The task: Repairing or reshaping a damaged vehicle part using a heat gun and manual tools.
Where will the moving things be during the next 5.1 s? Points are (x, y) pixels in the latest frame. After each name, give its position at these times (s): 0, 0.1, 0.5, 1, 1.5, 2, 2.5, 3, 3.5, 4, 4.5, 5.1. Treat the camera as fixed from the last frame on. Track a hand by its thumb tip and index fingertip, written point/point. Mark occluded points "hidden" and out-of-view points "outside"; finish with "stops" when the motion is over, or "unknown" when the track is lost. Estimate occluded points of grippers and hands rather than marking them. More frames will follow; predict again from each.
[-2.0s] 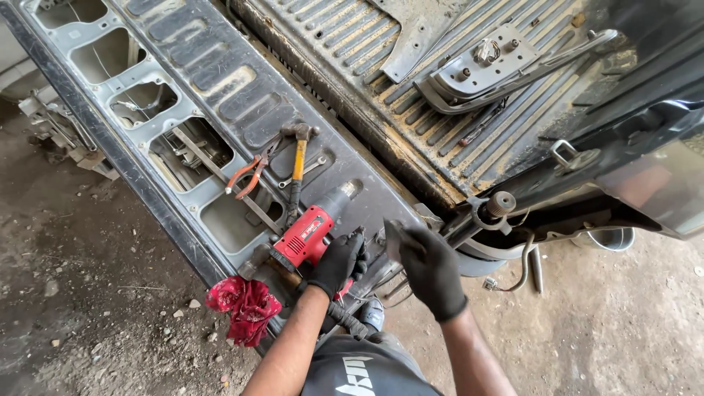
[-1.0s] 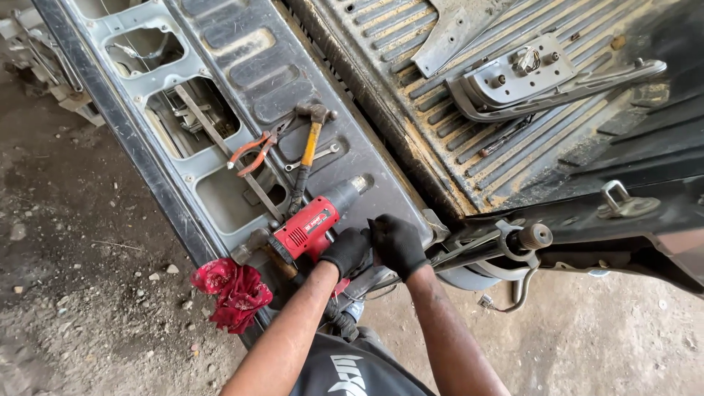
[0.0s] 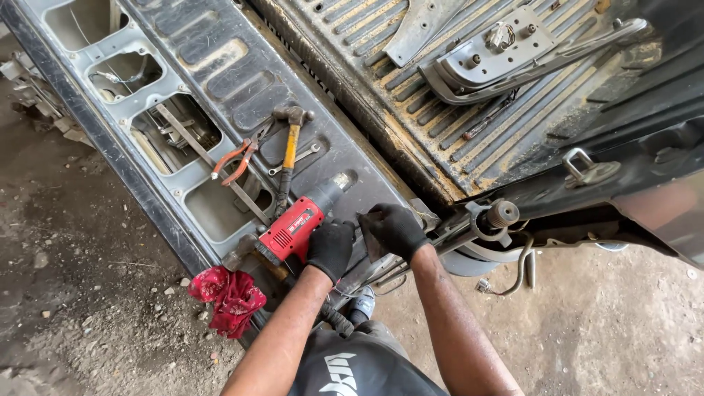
flat metal scraper blade: (371, 236) (369, 236) (363, 231) (364, 232) (366, 232) (369, 231) (372, 228) (365, 228) (373, 226) (379, 224) (376, 224) (360, 232)
left hand: (344, 233)/(344, 234) (344, 232)/(345, 233) (344, 229)/(345, 230) (346, 225)/(348, 226) (348, 229)/(350, 227) (348, 220)/(354, 217) (345, 222)/(353, 217) (345, 223)/(354, 216) (356, 212)/(356, 210) (364, 215)/(362, 209) (352, 223)/(348, 221) (349, 221)/(350, 223)
right hand: (362, 217)/(368, 219) (359, 216)/(366, 220) (354, 216)/(360, 216) (361, 230)/(362, 222) (359, 217)/(366, 216) (369, 209)/(374, 208) (367, 210)/(371, 207) (363, 212)/(364, 207) (378, 218)/(378, 209) (386, 218)/(386, 208) (374, 217)/(376, 212) (360, 225)/(363, 226)

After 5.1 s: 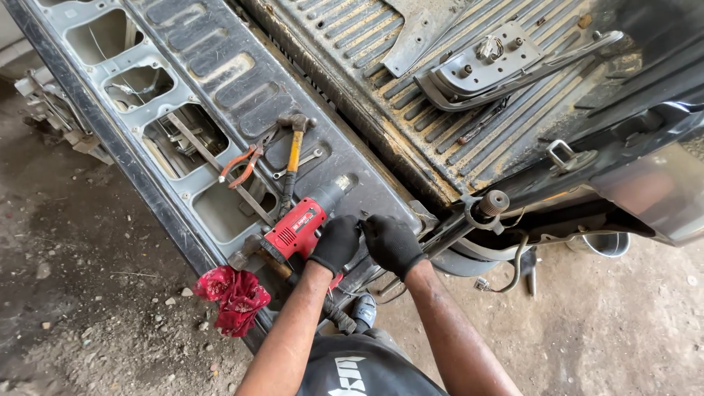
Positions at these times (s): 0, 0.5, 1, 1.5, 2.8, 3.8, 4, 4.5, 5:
right hand: (367, 229)/(370, 231) (360, 215)/(368, 222) (362, 212)/(367, 210) (369, 210)/(373, 209) (356, 222)/(365, 226) stops

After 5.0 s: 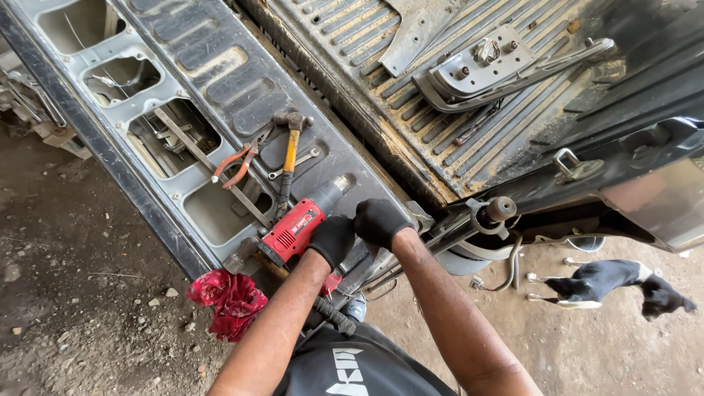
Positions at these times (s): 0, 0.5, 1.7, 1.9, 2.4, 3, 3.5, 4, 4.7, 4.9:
flat metal scraper blade: hidden hidden (375, 234) (377, 243) (382, 174) (325, 135) (317, 151) stops
small metal plate with black residue: hidden hidden (339, 241) (346, 249) (353, 247) hidden hidden (361, 226) (313, 264) (309, 266)
left hand: (349, 230)/(347, 233) (346, 228)/(345, 232) (340, 230)/(342, 224) (348, 235)/(354, 229) (354, 238)/(357, 237) (346, 244)/(347, 242) (354, 231)/(352, 229) (370, 240)/(361, 223) (311, 246)/(318, 242) (307, 248)/(314, 249)
right hand: (360, 224)/(364, 225) (355, 223)/(358, 223) (379, 222)/(375, 216) (382, 227)/(375, 223) (390, 171)/(393, 163) (333, 127)/(332, 118) (344, 220)/(354, 210) (371, 218)/(369, 215) (362, 216)/(364, 216) (350, 218)/(350, 214)

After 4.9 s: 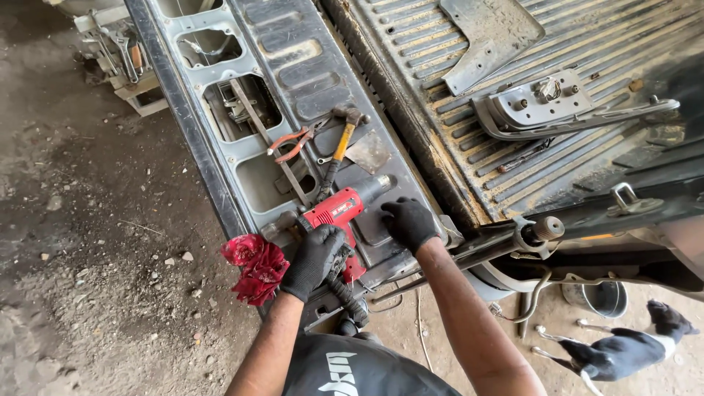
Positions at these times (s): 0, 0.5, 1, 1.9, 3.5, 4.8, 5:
orange-handled pliers: (296, 141) (296, 141) (296, 141) (296, 141) (320, 110) outside outside
small metal plate with black residue: (340, 253) (362, 244) (402, 236) (433, 265) hidden (412, 319) (424, 327)
left hand: (342, 235)/(347, 238) (371, 231)/(366, 233) (408, 222)/(396, 225) (413, 229)/(405, 225) (307, 282)/(329, 243) (398, 326)/(412, 311) (404, 331)/(414, 315)
right hand: (387, 217)/(386, 214) (405, 221)/(402, 214) (397, 249)/(401, 259) (431, 276)/(430, 274) (319, 136)/(326, 134) outside outside

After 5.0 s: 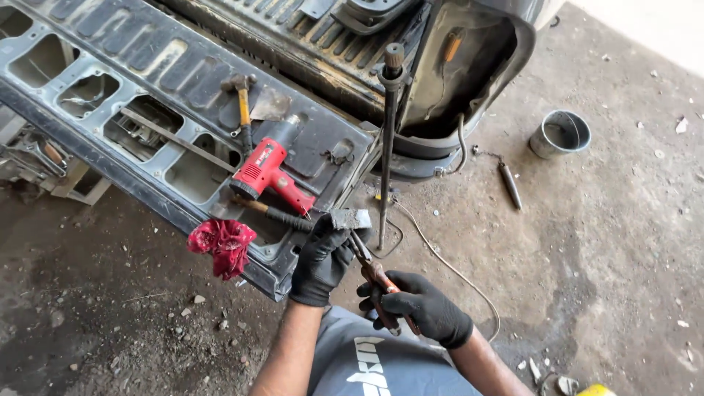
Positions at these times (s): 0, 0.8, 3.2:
red heat gun: (264, 166) (264, 166) (354, 166)
orange-handled pliers: (380, 280) (308, 241) (249, 207)
small metal plate with black residue: (350, 219) (289, 202) (234, 173)
left hand: (341, 233)/(346, 218) (276, 208)/(294, 194) (289, 230)/(281, 220)
right hand: (384, 299)/(364, 293) (311, 264)/(308, 259) (371, 213)/(360, 173)

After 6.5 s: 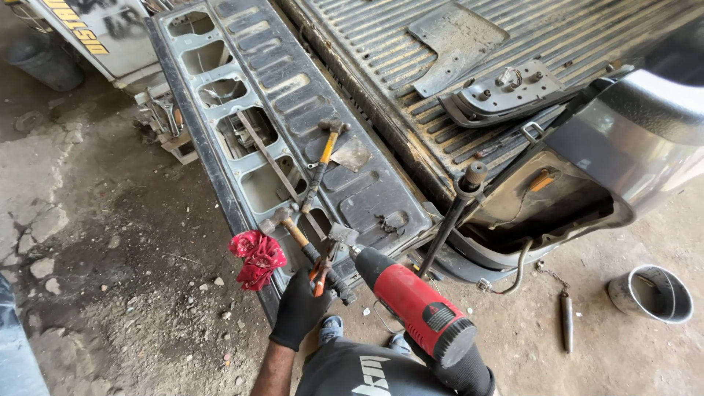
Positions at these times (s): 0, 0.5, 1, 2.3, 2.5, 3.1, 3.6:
red heat gun: hidden hidden (373, 285) (336, 208) stops
orange-handled pliers: (322, 270) (317, 265) (308, 250) (255, 229) (257, 228) (258, 226) (277, 233)
small metal plate with black residue: (343, 234) (346, 233) (336, 222) (267, 191) (270, 190) (269, 187) (295, 198)
left hand: (326, 290)/(313, 279) (315, 281)/(305, 266) (303, 267)/(299, 249) (268, 249)/(261, 240) (269, 249)/(263, 241) (270, 244)/(265, 236) (284, 255)/(278, 245)

